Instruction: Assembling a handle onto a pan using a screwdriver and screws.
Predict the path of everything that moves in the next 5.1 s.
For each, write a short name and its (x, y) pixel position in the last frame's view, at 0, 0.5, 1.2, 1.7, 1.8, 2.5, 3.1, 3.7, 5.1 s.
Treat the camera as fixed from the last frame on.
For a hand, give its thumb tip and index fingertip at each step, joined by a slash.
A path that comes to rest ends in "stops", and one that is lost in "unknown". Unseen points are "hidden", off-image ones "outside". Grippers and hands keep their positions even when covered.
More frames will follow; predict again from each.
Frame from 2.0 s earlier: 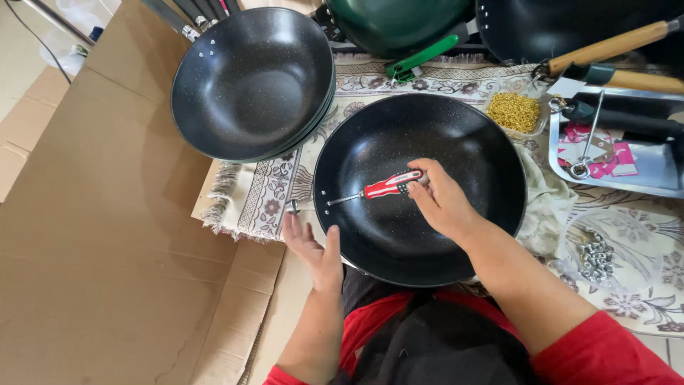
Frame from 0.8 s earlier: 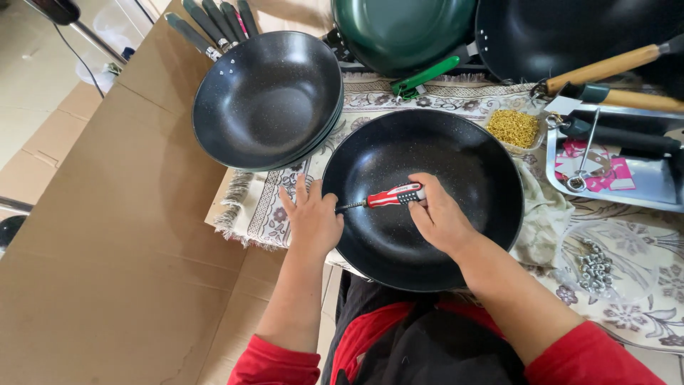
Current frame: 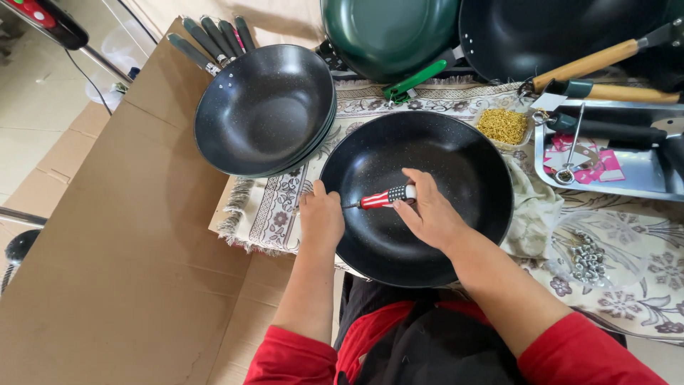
American flag pattern screwdriver: (379, 200) (375, 202) (375, 203) (378, 210) (375, 212) (370, 214) (370, 211) (373, 210) (367, 217)
left hand: (330, 210)/(331, 208) (329, 209)/(331, 207) (337, 221)/(334, 199) (329, 231)/(328, 209) (329, 232)/(328, 209) (329, 232)/(327, 211) (335, 229)/(332, 224) (338, 228)/(330, 226) (332, 231)/(329, 226)
right hand: (397, 202)/(406, 173) (394, 210)/(401, 189) (390, 217)/(394, 189) (398, 215)/(400, 194) (395, 216)/(397, 195) (388, 217)/(390, 196) (403, 214)/(397, 175) (397, 205)/(396, 191) (398, 220)/(388, 194)

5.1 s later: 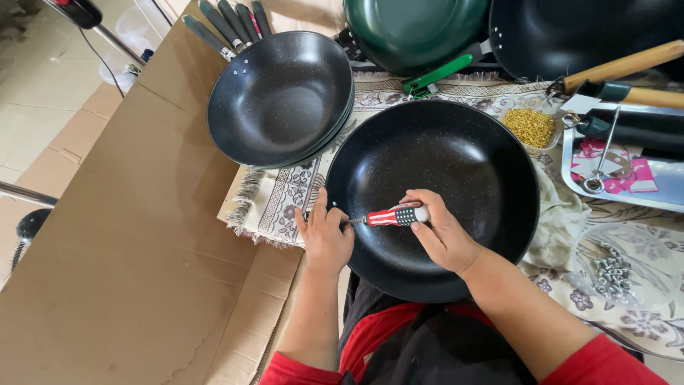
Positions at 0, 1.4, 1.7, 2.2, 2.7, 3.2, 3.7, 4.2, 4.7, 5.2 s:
black speckled pan with metal handle bracket: (432, 201) (419, 204) (411, 204) (408, 205) (406, 206) (405, 204) (414, 203) stops
American flag pattern screwdriver: (385, 217) (387, 214) (386, 215) (385, 216) (388, 216) (387, 217) (420, 208) (627, 208) (656, 204) (633, 187)
left hand: (345, 228)/(343, 223) (345, 227)/(343, 223) (344, 227)/(345, 223) (345, 227)/(344, 222) (342, 226)/(343, 221) (345, 226)/(346, 222) (392, 225)/(384, 195) (533, 295)/(540, 243) (530, 308)/(540, 266) (519, 319)/(531, 274)
right hand: (417, 222)/(408, 194) (412, 216)/(409, 196) (408, 219)/(413, 201) (409, 213)/(419, 209) (422, 225)/(413, 196) (408, 214)/(425, 217) (445, 216)/(448, 197) (645, 240)/(680, 224) (672, 231)/outside (629, 225)/(645, 204)

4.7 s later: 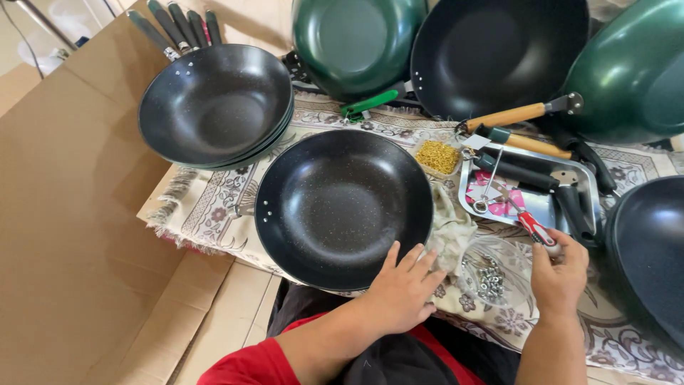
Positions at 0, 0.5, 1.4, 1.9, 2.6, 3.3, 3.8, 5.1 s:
black speckled pan with metal handle bracket: (344, 210) (344, 210) (350, 234) (344, 232) (341, 214) (321, 210) stops
American flag pattern screwdriver: (532, 226) (516, 210) (509, 217) (509, 217) (509, 217) (509, 217) (509, 217) (509, 211)
left hand: (434, 309)/(443, 271) (425, 320)/(436, 278) (313, 291)/(308, 281) (313, 295)/(307, 290) (333, 301)/(333, 284) (300, 291)/(301, 271) (481, 334)/(497, 300) (437, 303)/(442, 268)
right hand: (540, 246)/(552, 231) (512, 240)/(523, 224) (400, 308)/(396, 305) (371, 311)/(374, 283) (377, 302)/(372, 292) (450, 275)/(454, 252) (506, 289)/(497, 276) (492, 244)/(489, 227)

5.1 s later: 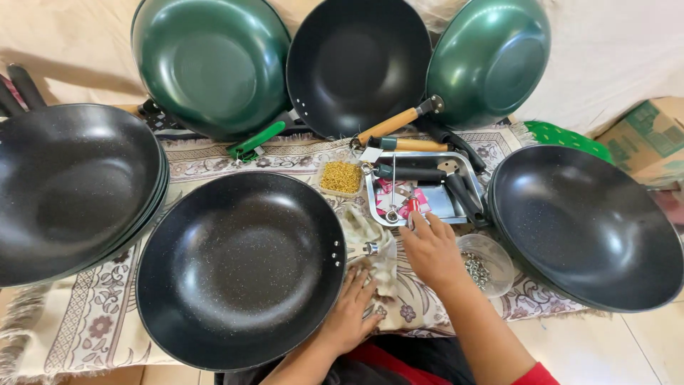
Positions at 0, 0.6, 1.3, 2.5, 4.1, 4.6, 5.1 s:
American flag pattern screwdriver: (415, 209) (434, 200) stops
black cylindrical pan handle: (433, 128) (433, 128) (433, 128) (433, 128) (433, 128) (437, 135) (434, 144)
long metal bolt with ring end: (393, 190) (393, 190) (407, 191) (421, 216) stops
right hand: (410, 244)/(403, 228) (421, 218)/(412, 212) (410, 212)/(407, 197) (412, 178)/(407, 168) (431, 151)/(433, 151) (434, 143)/(444, 132) (439, 154)/(445, 143)

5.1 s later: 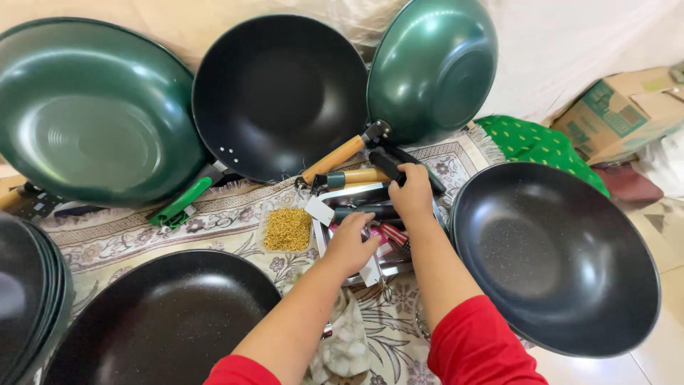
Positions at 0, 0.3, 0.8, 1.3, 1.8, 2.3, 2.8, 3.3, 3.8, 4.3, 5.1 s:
black speckled pan with metal handle bracket: (166, 334) (166, 334) (166, 334) (166, 334) (166, 334) (166, 334) (166, 334) (166, 334) (175, 359) (177, 352) (167, 357)
black cylindrical pan handle: (389, 169) (384, 201) (387, 329) outside outside outside outside (391, 374) (395, 355) (392, 358) (388, 356)
left hand: (379, 237)/(373, 214) (368, 235)/(346, 210) (359, 345)/(349, 306) outside outside outside outside outside/(367, 381) (341, 371)/(336, 333) (331, 334)/(335, 305) (324, 350)/(319, 331)
right hand: (395, 180)/(400, 167) (408, 219)/(415, 200) (427, 332)/(422, 312) (397, 369)/(380, 354) outside/(368, 380) outside/(374, 379) outside/(387, 369) (389, 370)/(394, 349) (394, 364)/(398, 340) (392, 366)/(397, 342) (390, 361)/(397, 340)

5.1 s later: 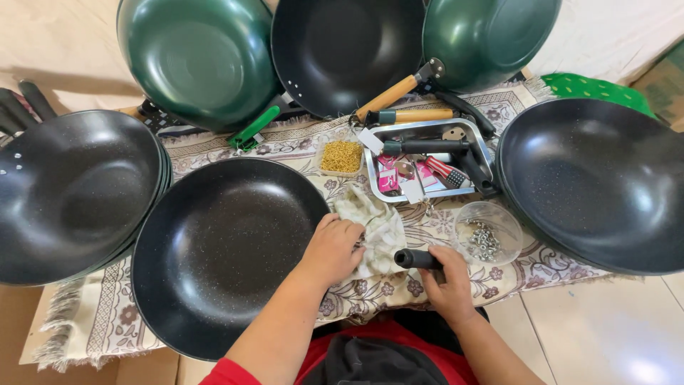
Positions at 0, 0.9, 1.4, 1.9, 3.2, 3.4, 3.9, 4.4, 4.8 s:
black cylindrical pan handle: (421, 260) (402, 239) (398, 246) (397, 246) (402, 245) (401, 244) (399, 244) (402, 243) (413, 263)
left hand: (364, 249)/(361, 235) (362, 249)/(356, 232) (362, 250)/(357, 232) (363, 250)/(358, 233) (362, 253)/(358, 236) (362, 253)/(358, 237) (361, 251)/(357, 234) (360, 249)/(358, 234) (372, 266)/(369, 249)
right hand: (422, 268)/(431, 249) (412, 251)/(416, 235) (408, 256)/(411, 241) (408, 257)/(410, 240) (420, 252)/(425, 240) (420, 250)/(426, 240) (424, 252)/(428, 243) (428, 247)/(433, 233) (444, 268)/(447, 256)

